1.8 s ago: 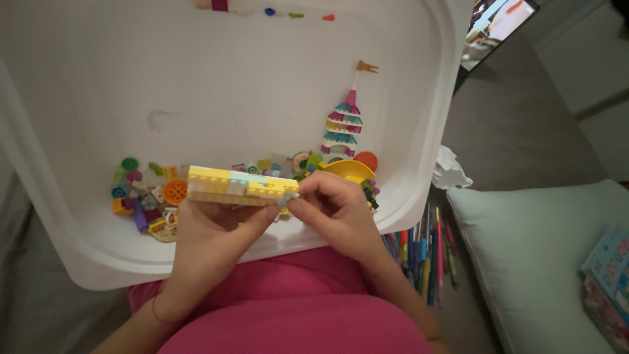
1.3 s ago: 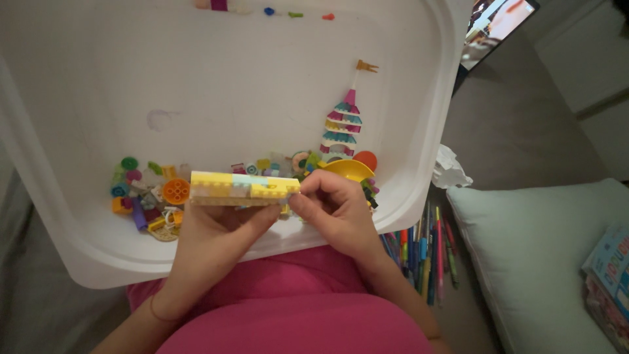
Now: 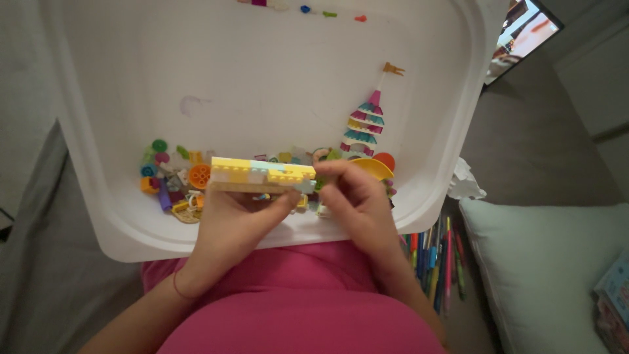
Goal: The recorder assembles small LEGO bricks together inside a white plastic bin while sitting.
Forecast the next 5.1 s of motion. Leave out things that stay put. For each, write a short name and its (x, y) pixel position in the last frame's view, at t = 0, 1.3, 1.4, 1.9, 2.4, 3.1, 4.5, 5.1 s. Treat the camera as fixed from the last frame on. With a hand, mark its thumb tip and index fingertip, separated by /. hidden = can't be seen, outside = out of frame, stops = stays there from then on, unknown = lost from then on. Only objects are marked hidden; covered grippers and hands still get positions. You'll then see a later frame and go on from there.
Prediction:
yellow, tan and blue LEGO assembly: (261, 175) (264, 180) (262, 179) (260, 183) (255, 179) (250, 178) (183, 159) (188, 162)
small light blue LEGO brick: (307, 186) (307, 188) (305, 188) hidden hidden hidden (250, 157) (256, 158)
small magenta LEGO brick: hidden (320, 192) (318, 191) (312, 188) (305, 184) (297, 183) hidden hidden
left hand: (294, 196)/(292, 181) (294, 196)/(294, 182) (293, 195)/(295, 180) (294, 195)/(293, 181) (290, 190)/(289, 180) (287, 189)/(286, 178) (236, 168)/(231, 162) (242, 170)/(237, 158)
right hand: (324, 191)/(317, 170) (324, 200)/(331, 183) (326, 198)/(335, 179) (319, 192)/(322, 180) (308, 190)/(319, 175) (303, 190)/(311, 171) (276, 196)/(277, 184) (279, 191)/(273, 175)

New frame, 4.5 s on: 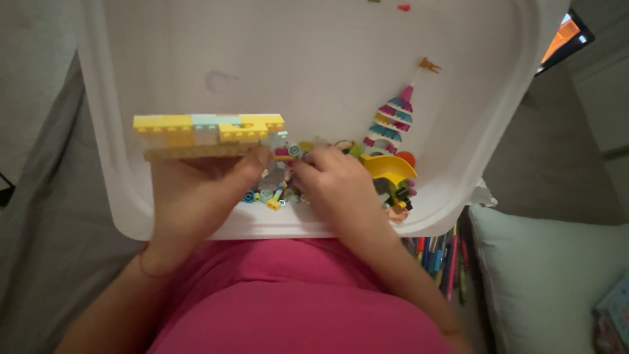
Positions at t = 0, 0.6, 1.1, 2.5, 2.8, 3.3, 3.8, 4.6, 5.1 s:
yellow, tan and blue LEGO assembly: (209, 137) (215, 140) (215, 139) (198, 131) (210, 134) (215, 134) (214, 134) (274, 162) (289, 164)
small light blue LEGO brick: (276, 141) (283, 142) (282, 140) (271, 136) (277, 139) (281, 141) (280, 140) (320, 179) (328, 185)
left hand: (262, 150)/(256, 144) (268, 153)/(264, 141) (267, 152)/(263, 143) (256, 150)/(252, 133) (264, 151)/(259, 134) (263, 153)/(261, 137) (263, 153)/(261, 139) (309, 187)/(308, 169) (317, 194)/(314, 169)
right hand: (295, 184)/(298, 171) (298, 178)/(295, 162) (275, 192)/(259, 178) (330, 180)/(327, 165) (311, 180)/(315, 172) (269, 190)/(257, 180) (280, 191)/(273, 175) (360, 172)/(355, 166) (335, 190)/(335, 187)

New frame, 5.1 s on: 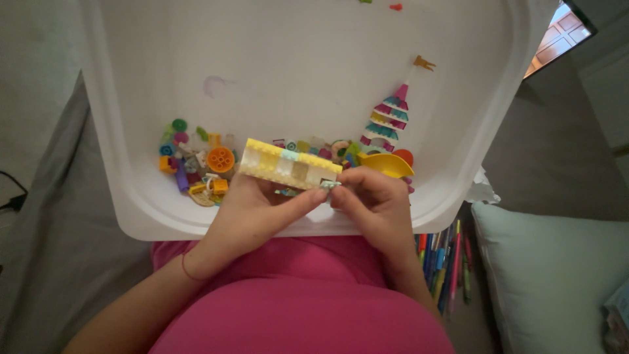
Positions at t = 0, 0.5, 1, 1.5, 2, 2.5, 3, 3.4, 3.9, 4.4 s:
yellow, tan and blue LEGO assembly: (290, 165) (291, 170) (290, 177) (280, 170) (276, 169) (274, 169) (277, 172) (271, 171) (281, 178) (292, 187)
left hand: (318, 195)/(315, 169) (318, 195)/(316, 176) (317, 198)/(317, 187) (309, 192)/(312, 180) (309, 190)/(311, 176) (308, 189)/(308, 175) (308, 192)/(312, 181) (306, 191)/(307, 185) (312, 198)/(309, 190) (321, 211)/(317, 199)
right hand: (337, 190)/(336, 187) (337, 189)/(334, 190) (336, 189)/(332, 186) (363, 168)/(346, 148) (353, 176)/(348, 136) (359, 176)/(349, 154) (361, 174)/(358, 160) (354, 181)/(346, 172) (328, 197)/(326, 188) (330, 198)/(334, 196)

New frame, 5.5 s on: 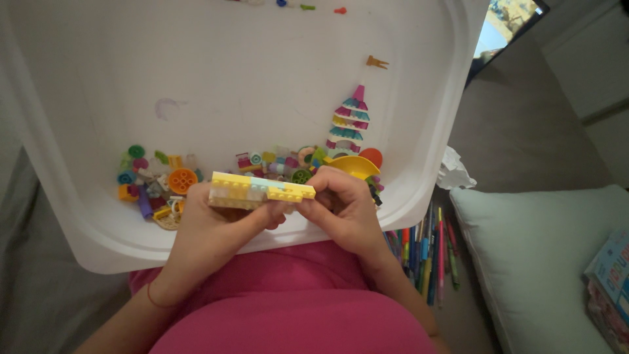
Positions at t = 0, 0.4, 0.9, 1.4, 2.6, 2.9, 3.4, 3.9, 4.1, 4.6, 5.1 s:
yellow, tan and blue LEGO assembly: (261, 192) (259, 192) (260, 192) (263, 183) (261, 189) (260, 188) (260, 187) (254, 183) (255, 182) (249, 182) (248, 179)
small light blue LEGO brick: hidden hidden hidden (301, 197) (300, 198) (299, 197) (299, 196) (301, 192) (302, 192) (305, 191) (300, 179)
left hand: (274, 205)/(280, 200) (270, 202)/(278, 197) (271, 202)/(278, 195) (281, 208)/(277, 158) (282, 210)/(280, 175) (282, 209)/(280, 176) (284, 206)/(280, 173) (279, 199)/(276, 169) (276, 197)/(275, 168) (273, 195)/(270, 164) (276, 192)/(268, 160)
right hand: (300, 202)/(302, 199) (299, 203)/(301, 200) (300, 203)/(302, 200) (308, 190)/(306, 191) (305, 192)/(302, 193) (303, 192)/(301, 193) (303, 192)/(303, 191) (307, 186)/(303, 191) (312, 179)/(310, 188) (312, 181)/(307, 183) (309, 184)/(308, 154)

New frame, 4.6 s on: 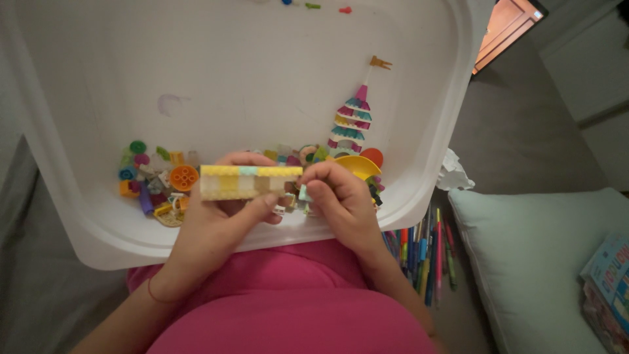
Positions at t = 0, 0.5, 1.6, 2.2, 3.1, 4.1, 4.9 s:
yellow, tan and blue LEGO assembly: (250, 183) (249, 180) (256, 186) (258, 190) (259, 197) (254, 192) (248, 193)
small light blue LEGO brick: (305, 193) (300, 181) (296, 186) (302, 188) hidden (299, 197) (293, 204)
left hand: (273, 196)/(270, 165) (276, 193)/(269, 161) (278, 199)/(282, 187) (283, 205)/(277, 188) (281, 212)/(284, 192) (278, 206)/(284, 188) (279, 206)/(288, 187)
right hand: (312, 182)/(306, 185) (309, 185)/(308, 155) (298, 198)/(289, 163) (298, 196)/(297, 181) (302, 195)/(304, 190) (293, 211)/(301, 153) (292, 216)/(295, 154)

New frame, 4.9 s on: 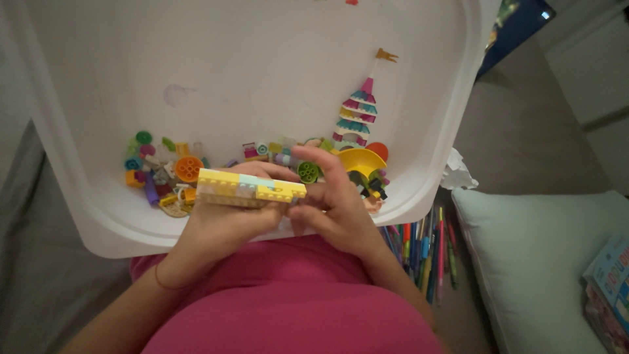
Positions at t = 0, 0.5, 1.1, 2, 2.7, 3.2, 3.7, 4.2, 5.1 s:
yellow, tan and blue LEGO assembly: (251, 189) (238, 180) (236, 185) (249, 188) (258, 190) (262, 182) (264, 183) (261, 186) (241, 168)
small light blue LEGO brick: (296, 201) (283, 193) (283, 194) hidden hidden (299, 196) hidden hidden (285, 174)
small clear LEGO brick: hidden hidden (305, 185) (297, 194) hidden hidden hidden hidden (285, 162)
left hand: (282, 202)/(291, 184) (272, 189)/(274, 182) (274, 195)/(272, 185) (280, 201)/(278, 192) (284, 206)/(282, 202) (285, 188)/(290, 181) (292, 196)/(289, 189) (289, 199)/(288, 186) (272, 177)/(270, 152)
right hand: (294, 213)/(299, 151) (314, 176)/(303, 152) (307, 195)/(303, 185) (293, 204)/(291, 180) (297, 208)/(309, 200) (306, 194)/(309, 188) (307, 195)/(315, 191) (303, 198)/(310, 182) (390, 165)/(396, 154)

